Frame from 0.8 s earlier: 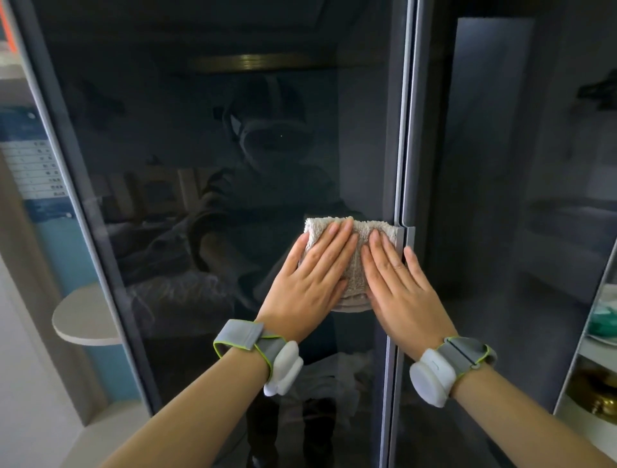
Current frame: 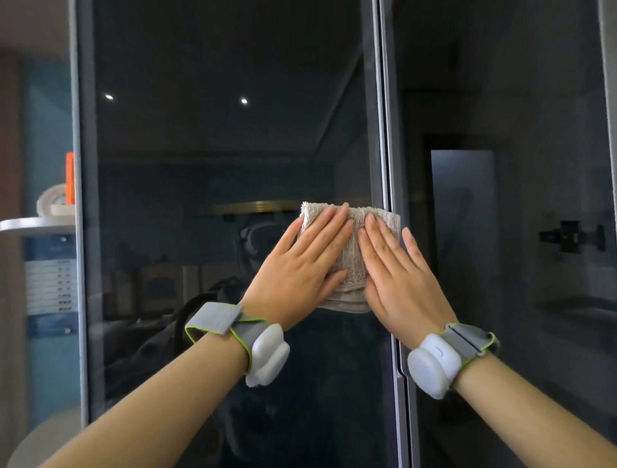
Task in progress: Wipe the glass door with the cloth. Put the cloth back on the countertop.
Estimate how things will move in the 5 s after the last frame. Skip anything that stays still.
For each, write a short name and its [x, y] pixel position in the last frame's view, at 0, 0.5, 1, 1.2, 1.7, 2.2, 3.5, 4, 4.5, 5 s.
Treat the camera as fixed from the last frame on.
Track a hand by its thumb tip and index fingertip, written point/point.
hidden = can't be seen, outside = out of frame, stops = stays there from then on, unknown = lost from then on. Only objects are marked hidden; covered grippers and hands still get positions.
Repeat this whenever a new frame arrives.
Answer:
folded beige cloth: [351, 256] [345, 152] [347, 72] [346, 47] outside [224, 20] [283, 3] outside [99, 30] [48, 163]
left hand: [342, 266]/[343, 218] [345, 158]/[347, 101] [345, 75]/[347, 19] [345, 51]/outside outside [223, 28]/outside [283, 7]/outside outside outside [32, 128]/[49, 124]
right hand: [372, 269]/[368, 232] [363, 158]/[360, 120] [362, 75]/[358, 29] [361, 50]/[357, 3] outside [235, 20]/outside [294, 0]/outside outside outside [43, 101]/[46, 96]

